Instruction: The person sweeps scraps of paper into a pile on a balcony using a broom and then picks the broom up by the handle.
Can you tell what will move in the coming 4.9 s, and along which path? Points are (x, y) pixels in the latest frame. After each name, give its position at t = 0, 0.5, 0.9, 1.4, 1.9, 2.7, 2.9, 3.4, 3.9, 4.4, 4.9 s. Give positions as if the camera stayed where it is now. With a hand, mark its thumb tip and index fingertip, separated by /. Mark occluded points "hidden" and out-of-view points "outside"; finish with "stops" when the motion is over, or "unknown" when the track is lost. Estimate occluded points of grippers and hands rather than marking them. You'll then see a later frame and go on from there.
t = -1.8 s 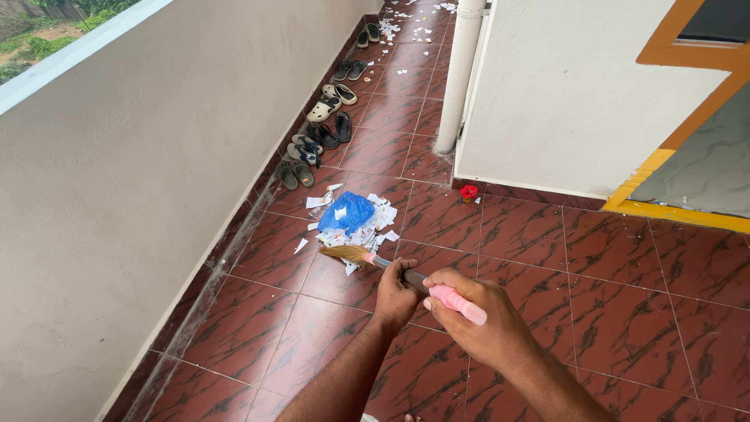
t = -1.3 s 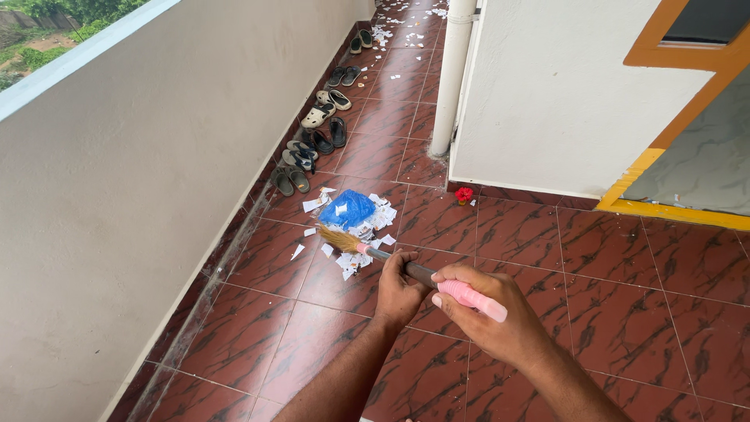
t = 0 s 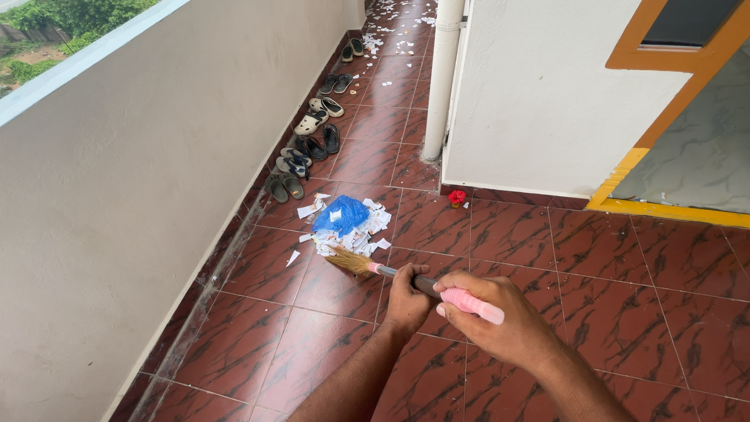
grass broom with pink handle: (386, 271) (388, 281) (389, 284) (387, 281) (372, 266) (297, 275) (286, 287) (286, 290) (296, 285) (304, 285) (304, 247)
pile of white paper scraps: (355, 238) (351, 239) (350, 242) (349, 243) (350, 237) (341, 240) (341, 240) (341, 240) (341, 240) (341, 240) (334, 230)
left hand: (440, 293)/(427, 270) (440, 298)/(427, 275) (441, 296)/(430, 276) (443, 296)/(428, 273) (435, 280)/(420, 261) (354, 281)/(331, 261) (341, 290)/(331, 283) (331, 294)/(330, 286) (326, 274)/(338, 276) (348, 287)/(351, 294) (344, 272)/(342, 276)
right hand: (441, 310)/(438, 286) (437, 310)/(436, 289) (444, 308)/(438, 287) (441, 308)/(437, 287) (431, 297)/(430, 274) (341, 289)/(344, 278) (320, 291)/(323, 282) (316, 288)/(321, 280) (324, 280)/(315, 272) (345, 297)/(341, 304) (337, 293)/(335, 294)

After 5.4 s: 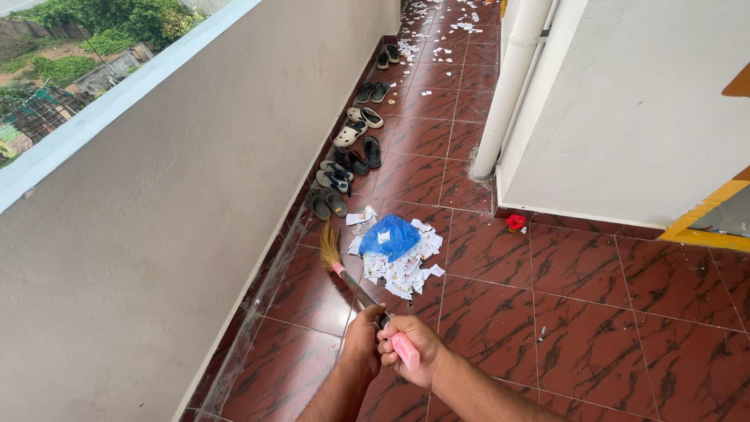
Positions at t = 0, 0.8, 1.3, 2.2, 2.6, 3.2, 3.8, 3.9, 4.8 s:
grass broom with pink handle: (348, 280) (384, 265) (380, 301) (426, 300) (445, 274) (449, 312) (473, 314) (477, 307) (495, 333)
blue plastic bag: (389, 237) (402, 229) (400, 238) (400, 238) (416, 222) (415, 216) (407, 217) stops
pile of white paper scraps: (400, 265) (397, 260) (404, 269) (426, 267) (445, 261) (457, 263) (458, 261) (461, 260) (471, 252)
left hand: (382, 304)/(386, 319) (394, 309)/(406, 316) (425, 347)/(410, 325) (479, 346)/(470, 330) (501, 332)/(485, 309) (518, 356)/(492, 326) (521, 372)/(497, 332) (526, 369)/(502, 327) (560, 392)/(529, 353)
right hand: (384, 330)/(385, 328) (412, 333)/(407, 324) (458, 362)/(458, 359) (493, 339)/(493, 343) (515, 335)/(507, 331) (561, 350)/(529, 344) (544, 379)/(537, 379) (549, 380)/(540, 380) (588, 400)/(577, 404)

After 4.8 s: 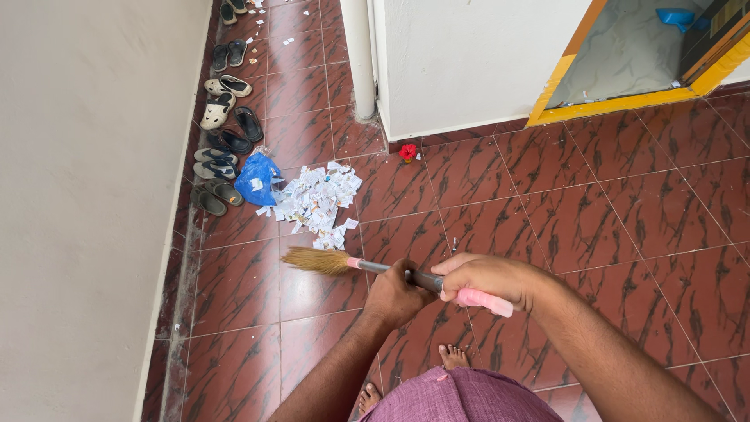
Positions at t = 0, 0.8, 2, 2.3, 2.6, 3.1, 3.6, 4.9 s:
grass broom with pink handle: (369, 266) (372, 249) (398, 249) (390, 243) (384, 234) (375, 212) (364, 204) (341, 199)
left hand: (437, 294)/(411, 269) (471, 285)/(438, 264) (465, 268)/(443, 253) (454, 268)/(435, 240) (450, 260)/(439, 249) (437, 252)/(416, 215) (428, 247)/(407, 208) (359, 243)/(357, 241)
right hand: (445, 296)/(440, 302) (503, 288)/(455, 272) (463, 265)/(459, 251) (454, 267)/(450, 249) (451, 261)/(446, 246) (444, 257)/(440, 236) (440, 257)/(438, 234) (371, 299)/(353, 266)

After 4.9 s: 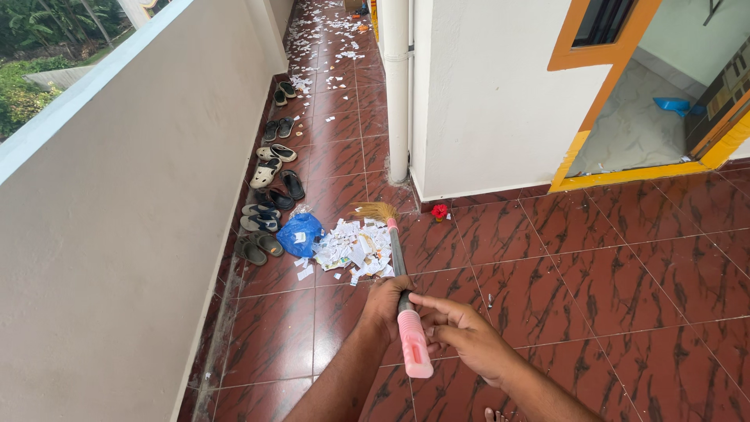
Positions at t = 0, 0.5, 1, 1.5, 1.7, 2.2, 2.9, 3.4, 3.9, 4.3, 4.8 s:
grass broom with pink handle: (395, 243) (367, 256) (351, 252) (352, 251) (351, 248) (363, 275) (331, 273) (300, 280) (257, 272) (243, 250) (255, 259)
pile of white paper scraps: (355, 247) (353, 246) (351, 245) (347, 244) (349, 239) (347, 241) (347, 241) (347, 241) (330, 241) (317, 240) (317, 234)
left hand: (411, 281)/(409, 280) (355, 281)/(358, 290) (332, 285)/(336, 291) (321, 291)/(328, 297) (313, 280)/(325, 281) (210, 215)/(278, 221) (249, 256)/(266, 280) (231, 298)/(241, 312) (195, 315)/(199, 322) (167, 309)/(178, 318) (159, 283)/(179, 304)
right hand: (431, 327)/(411, 299) (382, 310)/(369, 332) (344, 288)/(330, 321) (324, 271)/(322, 289) (324, 264)/(319, 281) (335, 255)/(326, 273) (315, 279)/(313, 293) (277, 300)/(272, 307) (250, 304)/(245, 310) (244, 293)/(249, 300) (251, 290)/(249, 296)

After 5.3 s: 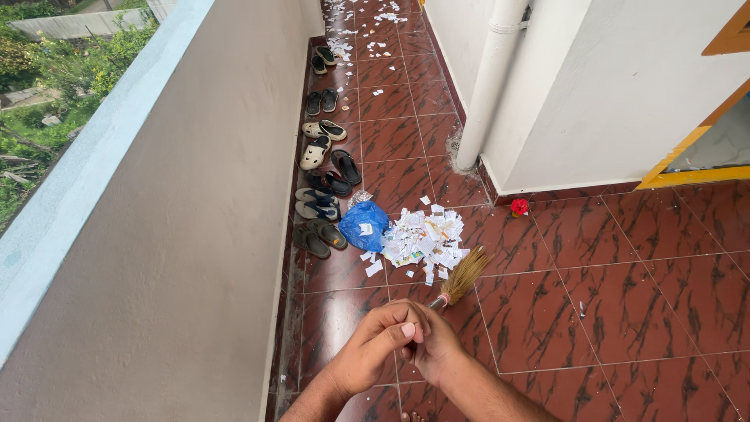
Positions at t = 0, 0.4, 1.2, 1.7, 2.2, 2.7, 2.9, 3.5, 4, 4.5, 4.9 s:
grass broom with pink handle: (436, 306) (426, 297) (380, 316) (359, 319) (362, 326) (374, 344) (377, 358) (356, 348) (375, 304) (359, 357) (343, 338)
pile of white paper scraps: (424, 238) (424, 240) (400, 251) (382, 254) (374, 256) (351, 278) (347, 279) (353, 280) (349, 276) stops
left hand: (412, 324)/(415, 344) (393, 297)/(409, 304) (317, 339)/(334, 350) (300, 348)/(309, 365) (309, 366)/(313, 365) (323, 373)/(320, 396) (331, 368)/(329, 394) (326, 367)/(322, 381) (323, 377)/(318, 379) (326, 384)/(326, 389) (325, 369)/(323, 382)
right hand: (413, 306)/(404, 313) (405, 285)/(396, 293) (343, 315)/(337, 330) (313, 332)/(309, 346) (328, 342)/(326, 350) (334, 375)/(331, 377) (330, 370)/(330, 371) (312, 368)/(318, 363) (311, 379)/(318, 374) (313, 381)/(312, 378) (312, 374)/(311, 375)

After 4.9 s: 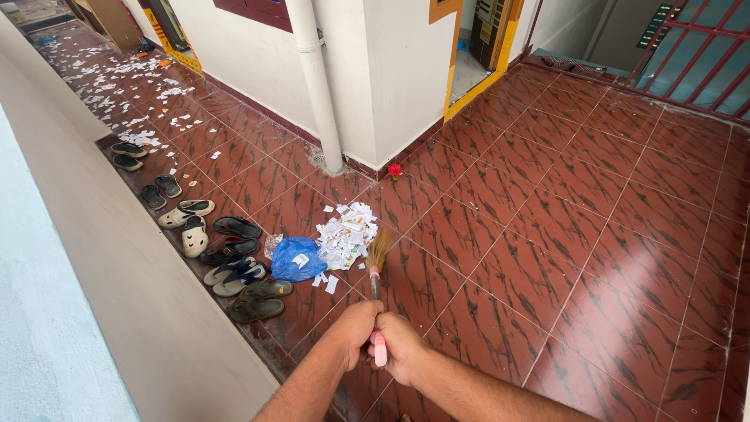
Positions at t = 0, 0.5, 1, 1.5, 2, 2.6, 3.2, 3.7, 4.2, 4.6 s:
grass broom with pink handle: (375, 281) (366, 259) (382, 262) (368, 281) (356, 263) (375, 256) (359, 270) (368, 254) (363, 286) (343, 275)
pile of white paper scraps: (347, 236) (340, 234) (343, 233) (340, 231) (332, 230) (334, 230) (336, 229) (335, 226) stops
left hand: (381, 309)/(386, 320) (386, 310)/(391, 319) (386, 312)/(389, 317) (379, 314)/(383, 322) (376, 308)/(377, 315) (379, 307)/(381, 310) (375, 306)/(376, 310) (372, 294)/(373, 299) (365, 281)/(371, 304) (359, 281)/(364, 292)
right hand: (372, 325)/(373, 326) (375, 324)/(374, 324) (379, 328)/(378, 321) (373, 329)/(373, 330) (366, 322)/(367, 322) (371, 321)/(372, 318) (371, 323)/(370, 324) (366, 313)/(361, 315) (357, 300)/(353, 311) (350, 295)/(352, 301)

